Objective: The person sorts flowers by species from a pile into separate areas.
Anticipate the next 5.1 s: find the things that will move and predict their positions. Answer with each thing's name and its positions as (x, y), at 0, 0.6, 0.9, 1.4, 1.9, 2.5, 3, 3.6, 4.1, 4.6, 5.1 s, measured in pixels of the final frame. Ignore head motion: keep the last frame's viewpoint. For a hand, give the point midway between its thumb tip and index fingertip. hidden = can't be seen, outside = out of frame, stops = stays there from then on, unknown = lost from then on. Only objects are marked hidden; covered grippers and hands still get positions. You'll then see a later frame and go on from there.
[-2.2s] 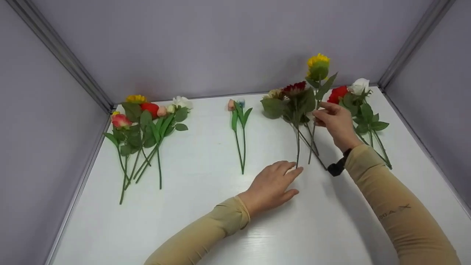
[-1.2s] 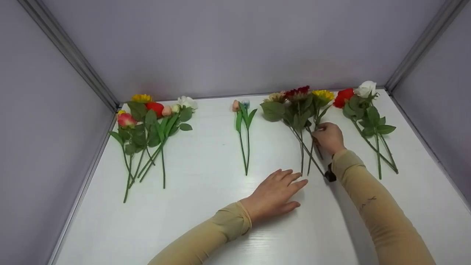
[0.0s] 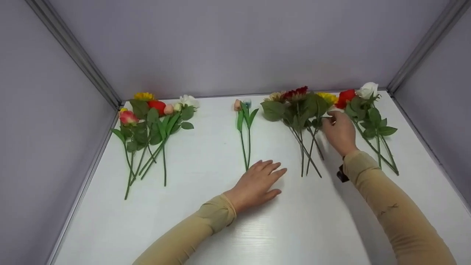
pink tulip: (163, 138) (163, 138) (163, 138) (163, 138) (163, 140) (161, 139) (180, 127) (256, 118) (259, 118) (226, 124) (231, 132)
left hand: (282, 178) (203, 151) (169, 151) (161, 153) (163, 160) (158, 158) (182, 149) (253, 149) (257, 150) (233, 145) (237, 146)
right hand: (323, 116) (265, 132) (231, 152) (191, 163) (191, 165) (201, 161) (221, 148) (253, 124) (256, 124) (254, 136) (252, 142)

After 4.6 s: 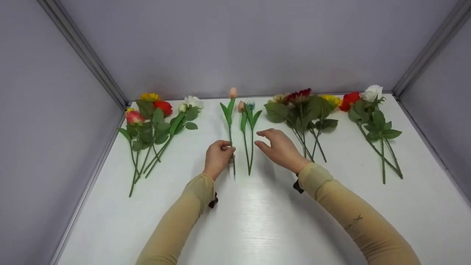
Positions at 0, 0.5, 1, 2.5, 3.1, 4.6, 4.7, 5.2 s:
pink tulip: (230, 125) (234, 133) stops
yellow tulip: (130, 141) (130, 141) (130, 141) (129, 141) (112, 135) (240, 130) stops
left hand: (235, 146) (240, 147) (233, 146) (135, 162) (124, 157) (241, 154) (242, 155) (234, 155)
right hand: (256, 137) (255, 143) (256, 144) (188, 180) (201, 171) (268, 149) (267, 149) (261, 148)

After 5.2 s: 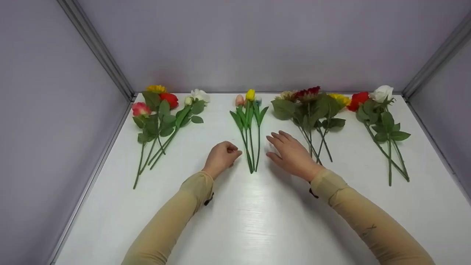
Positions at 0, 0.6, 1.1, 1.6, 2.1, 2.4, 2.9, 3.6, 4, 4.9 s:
pink rose: (144, 138) (144, 138) (144, 138) (138, 138) (139, 125) (190, 112) (274, 108) (281, 112) (290, 114) (378, 119)
left hand: (239, 150) (158, 144) (141, 157) (134, 159) (140, 148) (190, 134) (269, 136) (273, 163) (284, 163) (326, 200)
right hand: (267, 145) (208, 153) (182, 177) (193, 173) (213, 162) (245, 140) (270, 122) (277, 122) (286, 128) (374, 132)

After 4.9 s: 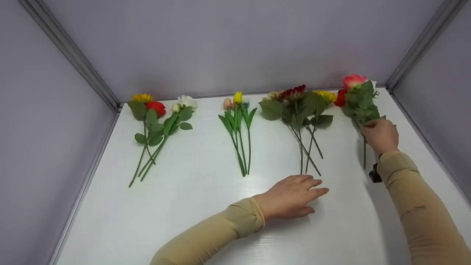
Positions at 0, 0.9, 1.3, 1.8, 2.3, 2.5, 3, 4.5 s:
pink rose: (362, 116) (372, 121) stops
large yellow sunflower: (144, 121) (144, 121) (144, 121) (144, 121) (144, 121) (144, 121) (144, 123) (148, 112)
left hand: (319, 198) (316, 198) (300, 183) (221, 144) (162, 146) (155, 147) (150, 151) (155, 141)
right hand: (361, 126) (374, 128) (357, 115) (288, 129) (229, 159) (213, 168) (207, 175) (214, 161)

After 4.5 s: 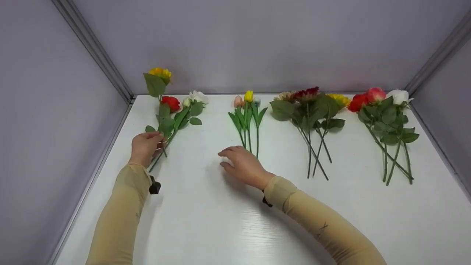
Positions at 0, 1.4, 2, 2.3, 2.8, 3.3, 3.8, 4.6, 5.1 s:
large yellow sunflower: (160, 105) (281, 111) (311, 108) (338, 115) (332, 127) (328, 133) stops
left hand: (165, 134) (270, 166) (290, 172) (304, 183) (307, 192) (304, 194) (299, 187) (195, 144) (148, 148)
right hand: (221, 158) (274, 130) (305, 126) (333, 129) (331, 138) (329, 143) (336, 130) (258, 153) (210, 165)

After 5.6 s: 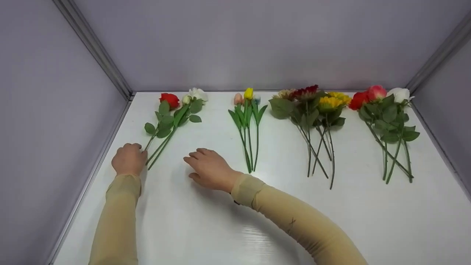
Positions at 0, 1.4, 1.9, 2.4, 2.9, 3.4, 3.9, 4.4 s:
red rose: (160, 127) (186, 110) (255, 114) (281, 117) (298, 116) (374, 113) (398, 121) (389, 128)
left hand: (145, 150) (183, 137) (252, 146) (273, 158) (290, 166) (325, 192) (342, 199) unknown

